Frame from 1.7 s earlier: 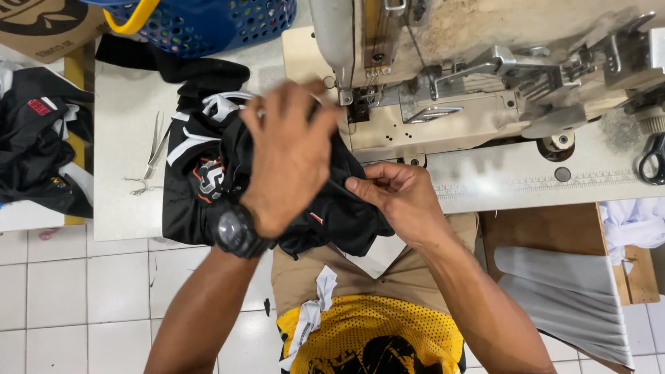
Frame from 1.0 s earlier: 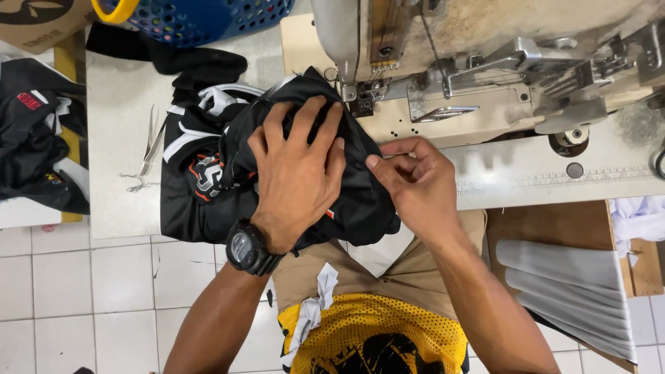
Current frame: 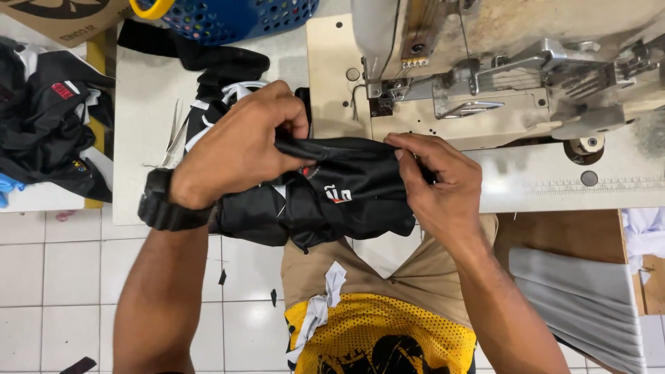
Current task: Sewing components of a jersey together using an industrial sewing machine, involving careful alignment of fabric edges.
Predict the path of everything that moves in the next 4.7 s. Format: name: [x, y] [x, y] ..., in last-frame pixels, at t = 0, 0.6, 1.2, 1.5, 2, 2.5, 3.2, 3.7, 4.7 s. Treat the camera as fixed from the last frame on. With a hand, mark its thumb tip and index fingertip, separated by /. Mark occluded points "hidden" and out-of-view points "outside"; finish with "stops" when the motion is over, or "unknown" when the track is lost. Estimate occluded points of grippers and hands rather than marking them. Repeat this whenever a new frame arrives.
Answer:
black jersey with orange number: [296, 182] [309, 169] [297, 160] [302, 152] [306, 148] [301, 141] [300, 140] [300, 143] [287, 157]
left hand: [305, 155]/[298, 142] [314, 137]/[300, 119] [369, 123]/[362, 97] [363, 104]/[360, 85] [358, 90]/[354, 40] [397, 125]/[379, 58] [387, 123]/[388, 61] [386, 125]/[372, 72] [251, 200]/[224, 188]
right hand: [405, 150]/[390, 141] [399, 145]/[397, 133] [405, 135]/[413, 141] [409, 106]/[441, 93] [407, 133]/[422, 143] [406, 135]/[417, 144] [393, 138]/[406, 148] [392, 138]/[404, 149] [389, 197]/[398, 190]

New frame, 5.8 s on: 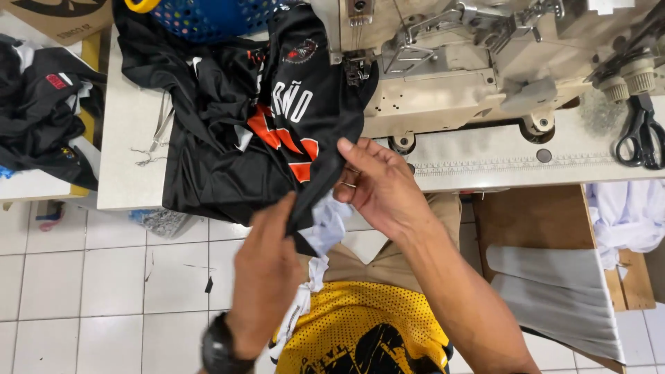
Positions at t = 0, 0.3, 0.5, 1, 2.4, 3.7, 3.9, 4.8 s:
black jersey with orange number: [262, 130] [250, 118] [238, 91] [231, 86] [142, 189] [167, 94] [168, 87] [238, 109]
left hand: [281, 238]/[290, 195] [242, 141]/[246, 93] [190, 37]/[244, 9] [168, 65]/[238, 20] [100, 148]/[120, 113] [270, 117]/[285, 119] [287, 103]/[327, 112] [349, 233]/[344, 207]
right hand: [338, 150]/[346, 159] [302, 219]/[298, 181] [172, 190]/[147, 161] [347, 107]/[346, 77] [238, 138]/[225, 122] [340, 99]/[346, 98] [356, 108]/[350, 98] [348, 132]/[344, 127]

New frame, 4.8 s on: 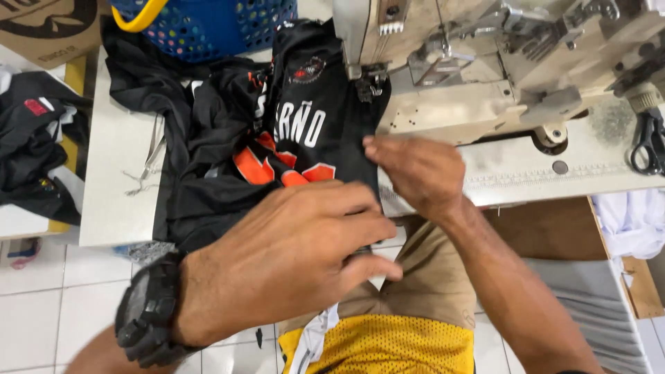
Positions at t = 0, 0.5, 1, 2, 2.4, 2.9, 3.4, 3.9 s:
black jersey with orange number: [260, 140] [285, 135] [295, 134] [289, 137] [288, 134] [292, 132] [296, 129] [293, 134]
left hand: [395, 274]/[386, 245] [353, 113]/[345, 79] [372, 115]/[363, 61] [368, 121]/[352, 75] [381, 111]/[366, 66] [376, 123]/[363, 67] [378, 122]/[362, 69] [377, 121]/[368, 65]
right hand: [374, 159]/[370, 154] [376, 163]/[376, 159] [375, 154]/[377, 155] [388, 147]/[382, 152] [384, 150]/[380, 154] [385, 152]/[383, 158] [383, 150]/[387, 154] [388, 146]/[384, 148]

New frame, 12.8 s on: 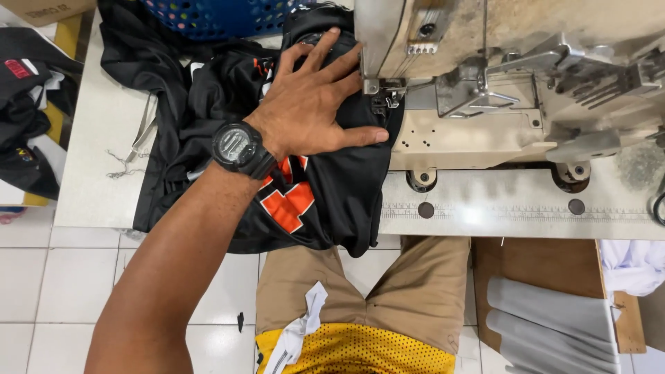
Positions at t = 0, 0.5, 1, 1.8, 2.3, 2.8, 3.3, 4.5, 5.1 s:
black jersey with orange number: [265, 151] [264, 150] [266, 150] [268, 168] [258, 134] [237, 143] [256, 156] [273, 158] [270, 154]
left hand: [380, 135]/[379, 67] [380, 134]/[371, 72] [365, 127]/[348, 54] [356, 249]/[350, 247] [296, 200]/[292, 185] [256, 221]/[303, 201] [376, 281]/[369, 251] [357, 101]/[347, 92] [356, 101]/[349, 93]

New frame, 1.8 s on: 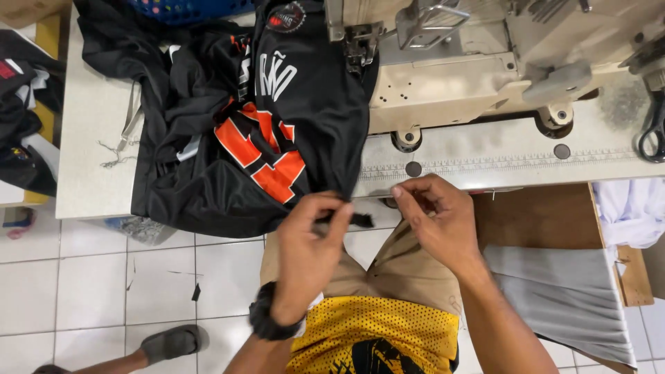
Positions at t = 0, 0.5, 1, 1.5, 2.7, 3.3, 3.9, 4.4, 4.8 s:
black jersey with orange number: [255, 130] [235, 81] [216, 91] [237, 106] [258, 119] [255, 116] [258, 116] stops
left hand: [348, 203]/[342, 202] [274, 132]/[269, 116] [240, 161]/[282, 134] [364, 217]/[354, 188] [337, 58]/[326, 52] [335, 57]/[329, 52] [336, 57]/[330, 47] [337, 55]/[333, 43] [336, 55]/[336, 42]
right hand: [394, 187]/[398, 185] [270, 192]/[255, 170] [341, 98]/[332, 83] [350, 131]/[349, 124] [360, 123]/[355, 126] [365, 122]/[355, 128] [370, 115]/[358, 122] [367, 113]/[359, 117] [368, 111]/[360, 114]

